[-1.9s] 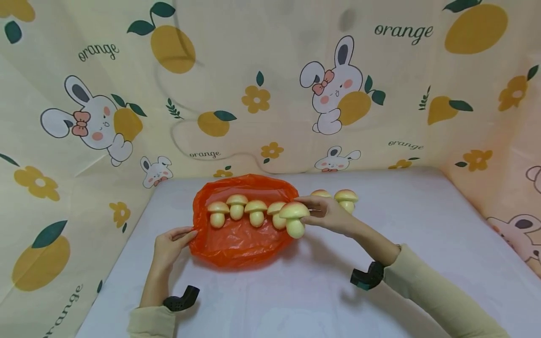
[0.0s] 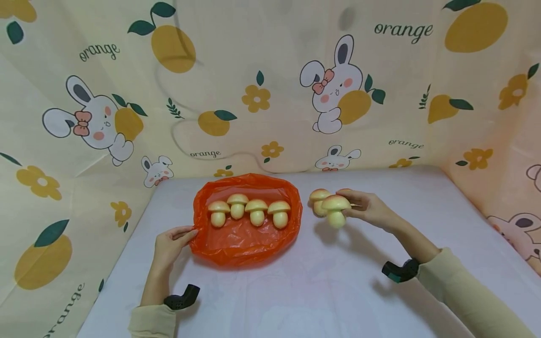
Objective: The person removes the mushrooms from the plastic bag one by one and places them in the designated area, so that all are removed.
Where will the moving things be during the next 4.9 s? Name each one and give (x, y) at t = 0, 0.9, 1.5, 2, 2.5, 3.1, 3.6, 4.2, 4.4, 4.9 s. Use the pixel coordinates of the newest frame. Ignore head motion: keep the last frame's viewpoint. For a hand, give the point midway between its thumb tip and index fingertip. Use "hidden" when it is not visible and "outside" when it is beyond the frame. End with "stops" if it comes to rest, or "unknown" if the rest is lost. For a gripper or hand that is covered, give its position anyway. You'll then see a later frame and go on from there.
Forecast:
yellow toy mushroom: (336, 209) (352, 200) (362, 195) (367, 194) (373, 195) (373, 197) (371, 198) stops
right hand: (342, 203) (359, 193) (370, 189) (377, 188) (382, 188) (382, 191) (379, 192) (377, 192) stops

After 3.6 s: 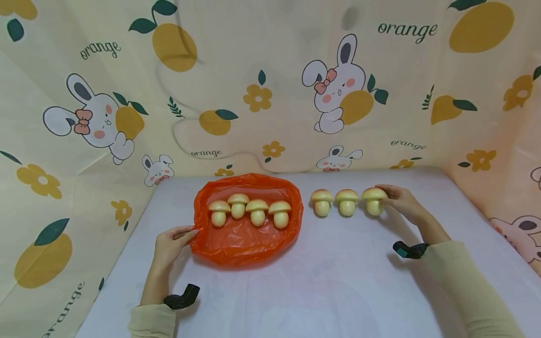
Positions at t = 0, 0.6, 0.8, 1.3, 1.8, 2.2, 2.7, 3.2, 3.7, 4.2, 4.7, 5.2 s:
right hand: (381, 193) (378, 193) (377, 193) (375, 194) (377, 193) (382, 190) (386, 183) (378, 184) (364, 190) (351, 196) (343, 198) (328, 205)

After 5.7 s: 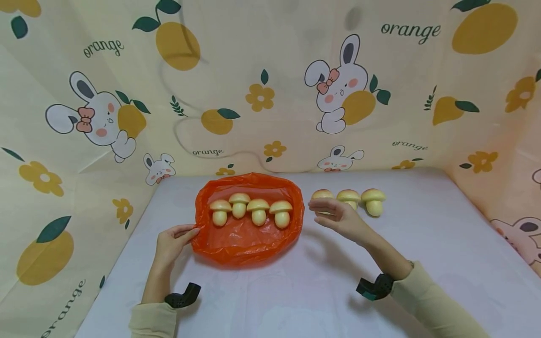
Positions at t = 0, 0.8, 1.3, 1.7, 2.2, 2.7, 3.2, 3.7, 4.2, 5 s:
yellow toy mushroom: (281, 213) (281, 213) (281, 213) (281, 213) (277, 214) (276, 216) (269, 229) (269, 229) (269, 229) (266, 226)
right hand: (317, 211) (296, 217) (282, 211) (275, 205) (274, 205) (274, 210) (271, 222) (272, 220) (272, 224) (271, 218)

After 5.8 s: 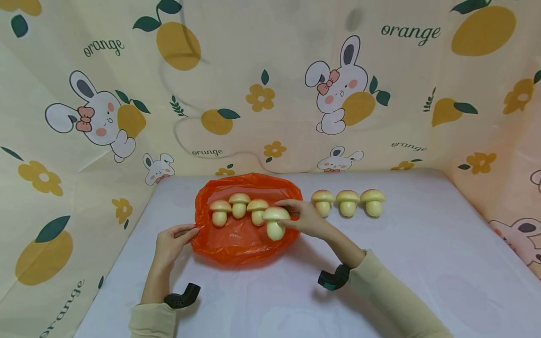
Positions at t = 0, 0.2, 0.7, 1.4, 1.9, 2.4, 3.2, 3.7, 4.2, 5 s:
yellow toy mushroom: (276, 222) (282, 221) (296, 223) (315, 227) (323, 230) (327, 230) stops
right hand: (281, 214) (286, 214) (300, 217) (318, 219) (325, 224) (329, 223) (331, 219) (331, 219) (333, 217) (328, 209)

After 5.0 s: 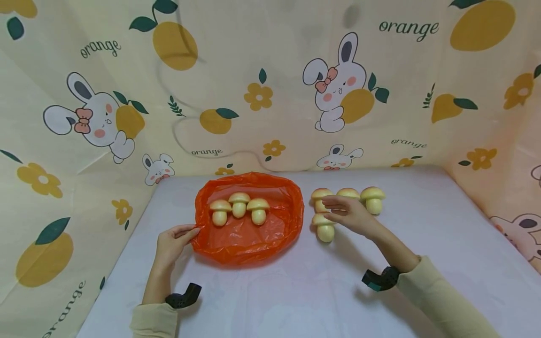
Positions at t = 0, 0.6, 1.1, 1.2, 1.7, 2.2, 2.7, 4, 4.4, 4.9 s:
right hand: (328, 208) (311, 211) (294, 213) (289, 214) (275, 214) (270, 206) (266, 203) (263, 207) stops

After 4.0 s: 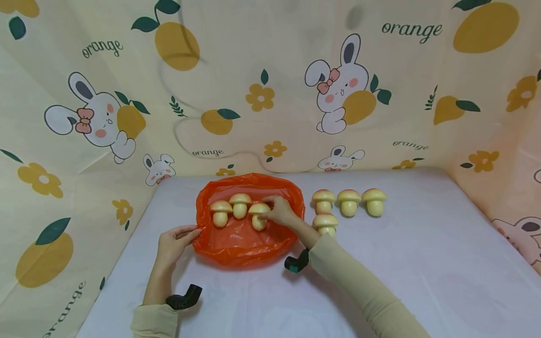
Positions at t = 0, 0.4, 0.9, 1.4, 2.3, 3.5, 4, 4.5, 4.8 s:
yellow toy mushroom: (259, 215) (258, 216) (258, 216) (259, 216) (266, 216) (280, 214) (290, 214) (299, 220) (304, 222)
right hand: (264, 208) (263, 208) (263, 209) (265, 209) (271, 209) (286, 206) (296, 207) (306, 211) (310, 214)

